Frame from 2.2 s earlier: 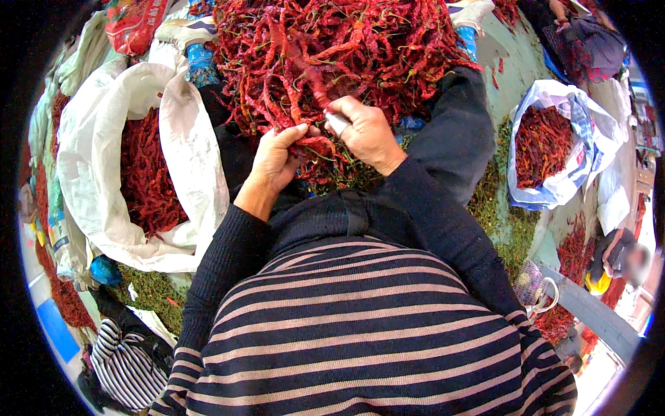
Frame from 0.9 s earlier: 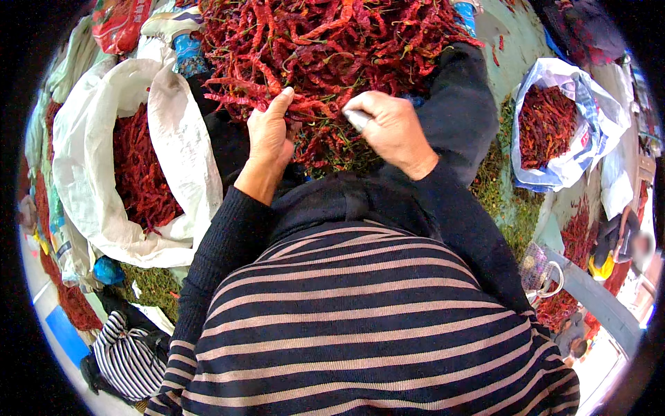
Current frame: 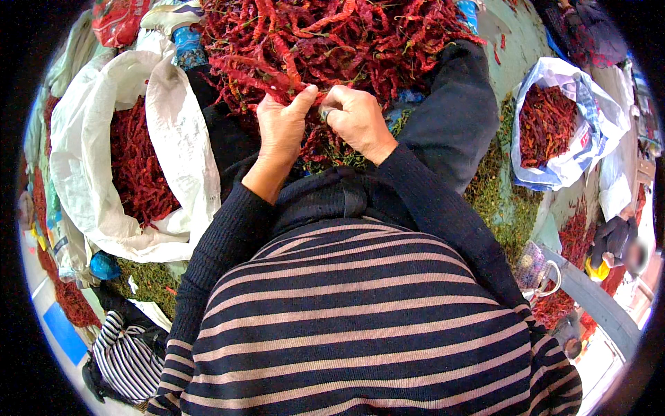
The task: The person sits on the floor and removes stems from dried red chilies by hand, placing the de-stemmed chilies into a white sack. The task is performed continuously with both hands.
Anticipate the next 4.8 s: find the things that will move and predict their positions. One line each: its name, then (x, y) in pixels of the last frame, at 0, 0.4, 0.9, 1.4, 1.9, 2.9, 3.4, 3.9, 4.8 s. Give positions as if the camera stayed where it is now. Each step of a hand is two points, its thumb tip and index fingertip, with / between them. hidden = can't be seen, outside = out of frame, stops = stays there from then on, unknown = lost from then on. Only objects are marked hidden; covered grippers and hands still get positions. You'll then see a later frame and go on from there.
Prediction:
bunch of dried red chilies: (270, 82) (265, 79) (278, 85) (288, 87) (271, 86) (274, 91) (284, 94) (289, 97) (295, 93)
left hand: (312, 89)/(308, 82) (271, 66)/(273, 63) (277, 73)/(287, 70) (309, 88)/(313, 82) (289, 72)/(290, 71) (296, 79)/(300, 80) (307, 81)/(308, 85) (304, 85)/(309, 85) (328, 93)/(329, 89)
right hand: (323, 110)/(327, 108) (354, 133)/(355, 125) (343, 106)/(330, 106) (342, 114)/(348, 114) (346, 122)/(345, 114) (323, 109)/(320, 105) (336, 108)/(329, 103) (348, 116)/(343, 115) (344, 116)/(349, 114)

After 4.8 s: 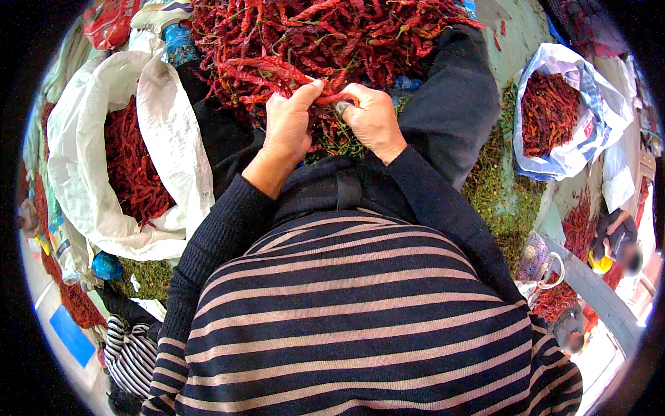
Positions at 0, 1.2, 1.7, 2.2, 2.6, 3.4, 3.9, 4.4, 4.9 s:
bunch of dried red chilies: (283, 83) (325, 92) (319, 95) (327, 103) (321, 115) hidden hidden hidden hidden
left hand: (317, 82)/(318, 78) (326, 117)/(314, 104) (316, 123)/(308, 115) (312, 125)/(305, 118) (303, 135)/(298, 135) (161, 184)/(156, 173) (191, 182)/(190, 176) (158, 175)/(155, 164) (143, 207)/(143, 205)
right hand: (335, 105)/(341, 102) (337, 106)/(336, 109) (372, 99)/(374, 94) (342, 98)/(337, 99) (340, 105)/(340, 100) (346, 76)/(345, 70) (382, 100)/(380, 103) (396, 115)/(394, 116) (392, 117)/(390, 116)

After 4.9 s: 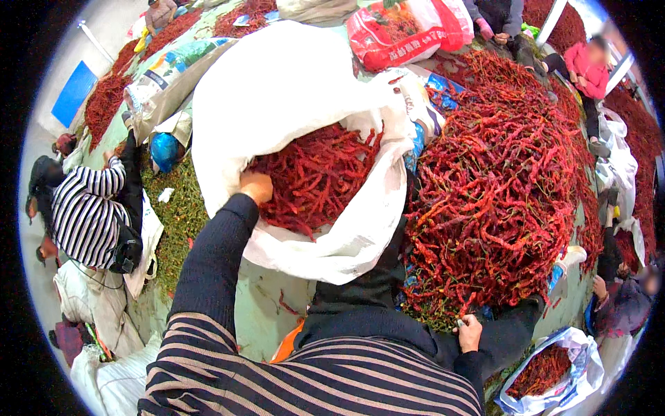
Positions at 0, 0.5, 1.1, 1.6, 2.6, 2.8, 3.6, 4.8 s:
bunch of dried red chilies: hidden hidden (432, 302) (425, 307) (428, 295) (431, 297) (423, 278) (429, 279)
left hand: (264, 189)/(263, 187) (361, 216)/(362, 211) (435, 300)/(433, 295) (434, 301)/(429, 300) (437, 308)/(428, 306) (439, 309)/(430, 304) (427, 290)/(428, 288) (439, 286)/(435, 284)
right hand: (461, 322)/(461, 320) (450, 315)/(449, 312) (437, 315)/(432, 312) (433, 316)/(427, 314) (435, 324)/(431, 316) (438, 320)/(436, 315) (459, 307)/(464, 302) (438, 307)/(438, 303)

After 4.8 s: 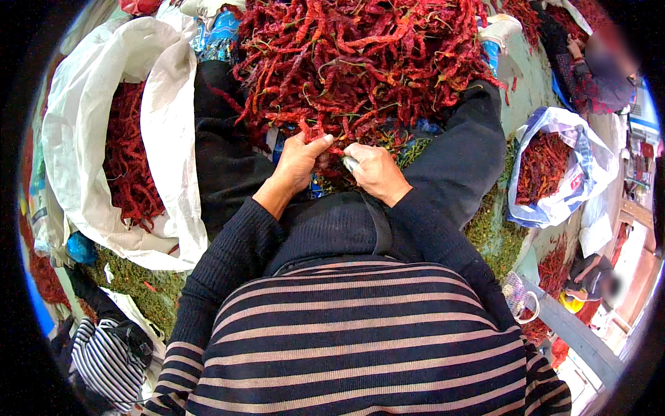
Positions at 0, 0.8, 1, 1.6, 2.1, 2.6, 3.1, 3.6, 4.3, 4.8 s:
bunch of dried red chilies: (315, 138) (306, 136) (305, 137) (337, 140) (367, 158) (321, 150) (310, 148) (304, 131) (302, 127) (344, 140)
left hand: (332, 138)/(328, 138) (321, 143)/(328, 139) (321, 145)/(322, 141) (349, 148)/(347, 144) (373, 172)/(377, 157) (339, 163)/(331, 151) (329, 156)/(325, 156) (329, 136)/(328, 125) (325, 138)/(326, 139) (359, 152)/(356, 148)
right hand: (351, 161)/(349, 157) (367, 149)/(373, 151) (359, 143)/(361, 146) (359, 164)/(356, 165) (387, 155)/(386, 153) (376, 116)/(374, 115) (380, 117)/(377, 115) (351, 123)/(357, 119) (337, 150)/(329, 142) (342, 147)/(340, 149)

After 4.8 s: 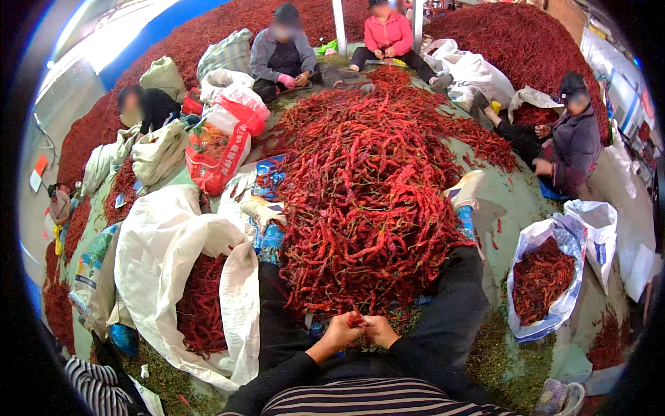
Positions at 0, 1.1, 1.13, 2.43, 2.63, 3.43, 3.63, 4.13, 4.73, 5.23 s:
bunch of dried red chilies: (355, 319) (313, 314) (312, 314) (329, 312) (328, 312) (346, 315) (356, 320) (351, 307) (348, 311) (345, 315)
left hand: (366, 326)/(364, 324) (327, 316)/(325, 316) (327, 316)/(325, 316) (340, 319)/(342, 313) (340, 320)/(341, 315) (350, 320)/(351, 315) (348, 322)/(347, 318) (365, 308)/(368, 308) (352, 301)/(358, 305) (358, 317)/(355, 321)
right hand: (358, 324)/(359, 325) (348, 302)/(350, 293) (348, 302)/(350, 294) (351, 311)/(349, 309) (357, 306)/(355, 305) (363, 331)/(364, 327) (364, 330)/(365, 327) (386, 311)/(386, 311) (365, 330)/(361, 331) (365, 327)/(367, 326)

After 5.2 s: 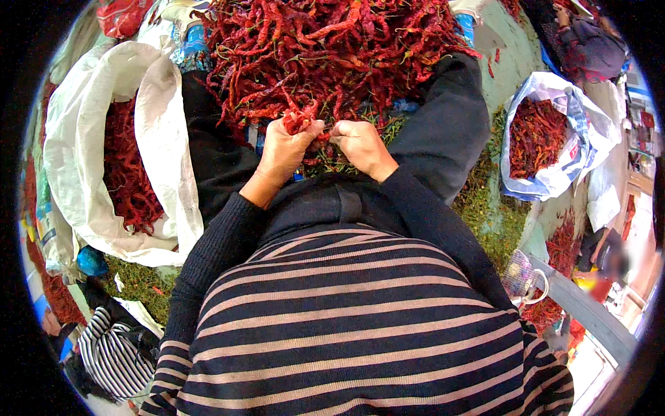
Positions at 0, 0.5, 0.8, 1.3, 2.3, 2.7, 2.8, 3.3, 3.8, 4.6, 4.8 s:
bunch of dried red chilies: (299, 121) (226, 129) (119, 137) hidden hidden hidden hidden hidden hidden hidden hidden
small bunch of dried red chilies: hidden hidden hidden hidden (305, 104) (302, 118) (302, 120) (297, 143) (299, 149) (273, 127) (296, 126)
left hand: (320, 123)/(315, 129) (233, 121)/(241, 123) (129, 129)/(130, 122) (203, 125)/(200, 112) (305, 111)/(299, 112) (308, 122)/(308, 120) (306, 126)/(306, 124) (308, 149)/(310, 153) (309, 149)/(310, 151) (285, 128)/(283, 125) (308, 125)/(306, 121)
right hand: (330, 138)/(333, 137) (324, 137)/(321, 138) (364, 127)/(367, 122) (342, 120)/(345, 119) (316, 117)/(312, 119) (313, 134)/(310, 135) (319, 129)/(316, 129) (323, 138)/(318, 138) (343, 125)/(347, 121) (312, 122)/(311, 122) (325, 138)/(320, 142)

